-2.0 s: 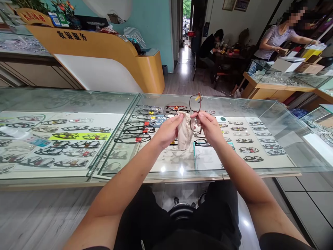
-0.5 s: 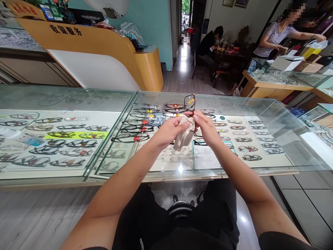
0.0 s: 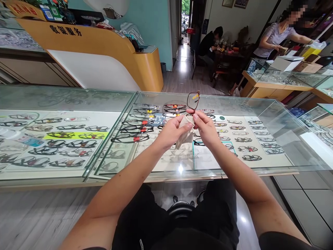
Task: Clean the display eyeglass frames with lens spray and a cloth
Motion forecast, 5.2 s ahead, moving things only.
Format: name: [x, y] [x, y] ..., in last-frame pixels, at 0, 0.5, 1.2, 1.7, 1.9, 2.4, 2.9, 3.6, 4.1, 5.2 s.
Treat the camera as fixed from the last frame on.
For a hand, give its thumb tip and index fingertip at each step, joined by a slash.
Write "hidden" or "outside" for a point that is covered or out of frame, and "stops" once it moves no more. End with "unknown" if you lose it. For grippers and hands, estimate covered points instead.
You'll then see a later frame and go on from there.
dark-rimmed eyeglasses: [192, 112] [191, 115] [191, 114] [193, 113] [192, 113] [193, 113] [199, 111] [205, 114] [206, 113] [196, 114]
beige cleaning cloth: [185, 132] [183, 133] [186, 134] [183, 134] [184, 132] [182, 131] [183, 131] [176, 132] [176, 125] [174, 123]
left hand: [197, 125]/[194, 122] [191, 118]/[186, 124] [196, 126]/[193, 121] [193, 120]/[193, 118] [196, 123]/[193, 117] [195, 122]/[191, 120] [185, 111]/[187, 119] [182, 122]/[180, 116] [176, 113]/[178, 110] [175, 109]/[178, 109]
right hand: [193, 115]/[186, 114] [191, 117]/[190, 127] [192, 117]/[187, 123] [193, 115]/[191, 127] [193, 116]/[189, 125] [193, 116]/[193, 126] [199, 111]/[196, 117] [202, 121]/[199, 120] [205, 118]/[203, 115] [196, 113]/[194, 118]

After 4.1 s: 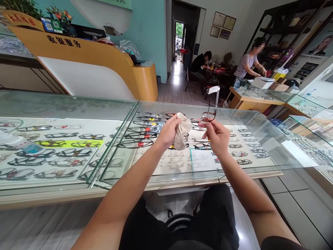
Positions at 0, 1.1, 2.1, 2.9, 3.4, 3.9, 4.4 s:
dark-rimmed eyeglasses: [208, 119] [200, 120] [197, 117] [201, 118] [201, 121] [201, 125] [203, 126]
beige cleaning cloth: [182, 130] [180, 128] [187, 125] [193, 132] [192, 134] [190, 138] [182, 141]
left hand: [182, 119]/[183, 117] [183, 117]/[183, 116] [182, 118]/[178, 111] [189, 124]/[187, 125] [191, 129]/[186, 131] [191, 130]/[183, 133] [191, 129]/[177, 133]
right hand: [207, 123]/[205, 122] [201, 119]/[197, 124] [196, 117]/[194, 118] [202, 120]/[200, 122] [201, 124]/[200, 126] [201, 127]/[200, 130] [201, 129]/[199, 132]

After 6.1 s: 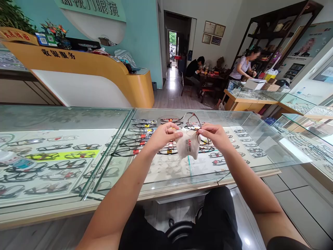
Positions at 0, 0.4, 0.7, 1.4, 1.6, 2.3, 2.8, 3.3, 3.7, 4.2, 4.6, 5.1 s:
dark-rimmed eyeglasses: [197, 130] [198, 128] [197, 127] [189, 140] [189, 138] [188, 133] [185, 125] stops
beige cleaning cloth: [188, 143] [190, 144] [184, 140] [180, 154] [179, 153] [178, 150] [184, 140] [184, 142] [187, 140] [187, 136] [182, 143] [188, 142]
left hand: [185, 137]/[178, 132] [184, 139]/[183, 140] [182, 130]/[176, 133] [183, 138]/[177, 140] [182, 134]/[179, 140] [188, 140]/[182, 146] [187, 135]/[184, 135] [186, 134]/[185, 133] [191, 140]/[187, 136] [187, 133]/[184, 135] [186, 132]/[179, 139] [190, 138]/[185, 136]
right hand: [197, 131]/[196, 135] [198, 130]/[197, 133] [196, 128]/[195, 131] [193, 142]/[186, 143] [193, 140]/[189, 141] [193, 135]/[186, 136] [191, 127]/[191, 127] [184, 127]/[184, 129] [186, 128]/[186, 130] stops

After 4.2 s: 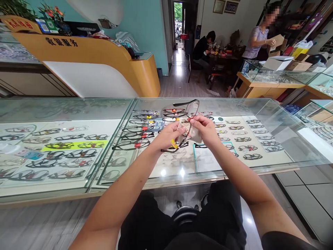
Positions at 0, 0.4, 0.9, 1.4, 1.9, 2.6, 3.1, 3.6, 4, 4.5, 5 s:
dark-rimmed eyeglasses: [189, 119] [187, 122] [187, 120] [188, 120] [191, 118] [184, 129] stops
beige cleaning cloth: [189, 131] [184, 138] [190, 138] [189, 133] [188, 133] [177, 124] [179, 123] [179, 125] [177, 128] [176, 129] [175, 131]
left hand: [189, 128]/[187, 129] [189, 127]/[181, 133] [192, 134]/[188, 131] [192, 130]/[190, 126] [186, 122]/[186, 127] [178, 116]/[180, 120] [181, 118]/[180, 123] [182, 121]/[180, 124] [184, 123]/[181, 121] [185, 128]/[182, 125] [186, 130]/[182, 125]
right hand: [189, 121]/[191, 124] [187, 124]/[189, 126] [189, 122]/[190, 125] [189, 121]/[190, 124] [191, 118]/[193, 122] [183, 128]/[186, 132] [183, 130]/[183, 132] [182, 132]/[183, 134] [180, 133]/[182, 134] [183, 131]/[185, 134] [183, 131]/[185, 134]

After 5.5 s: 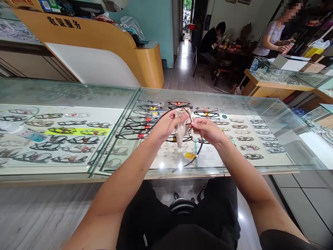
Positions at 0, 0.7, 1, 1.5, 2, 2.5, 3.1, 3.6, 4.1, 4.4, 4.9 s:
dark-rimmed eyeglasses: [190, 124] [191, 124] [192, 122] [191, 124] [192, 122] [192, 122] [189, 122] [203, 115] [205, 111] [209, 108] [219, 104]
beige cleaning cloth: [181, 126] [182, 125] [185, 123] [181, 130] [182, 127] [182, 124] [181, 125] [154, 137] [97, 137] stops
left hand: [193, 117]/[188, 119] [195, 119]/[188, 119] [189, 110]/[188, 119] [194, 116]/[188, 121] [194, 121]/[189, 119] [191, 112]/[188, 119] [187, 106]/[185, 119] [159, 118]/[150, 128] [99, 118]/[81, 120] [155, 130]/[155, 124] [212, 114]/[212, 118]
right hand: [191, 124]/[193, 128] [192, 123]/[191, 129] [192, 121]/[190, 126] [192, 121]/[191, 127] [192, 121]/[191, 126] [192, 119]/[191, 125] [191, 121]/[189, 126] [206, 113]/[202, 119] [209, 109]/[205, 112] [212, 105]/[207, 108] [220, 100]/[214, 104]

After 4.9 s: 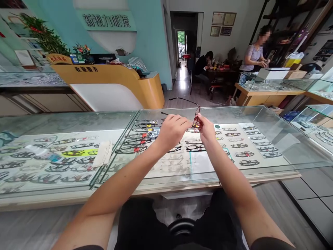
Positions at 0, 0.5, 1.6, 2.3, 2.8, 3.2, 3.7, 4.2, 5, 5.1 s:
dark-rimmed eyeglasses: [197, 117] [194, 108] [165, 72] [160, 69] [164, 73] [166, 75] stops
left hand: [190, 125]/[192, 128] [173, 93]/[172, 95] [141, 79]/[137, 69] [148, 82]/[132, 65] [152, 84]/[140, 69] [156, 85]/[147, 73] [155, 84]/[142, 72] [154, 82]/[141, 70] [155, 84]/[147, 73] [156, 84]/[148, 74]
right hand: [197, 113]/[196, 117] [214, 107]/[202, 110] [192, 74]/[193, 70] [179, 83]/[186, 61] [178, 83]/[186, 68] [179, 83]/[187, 69] [180, 84]/[184, 72] [179, 84]/[183, 75] [177, 83]/[185, 72] [177, 84]/[185, 71]

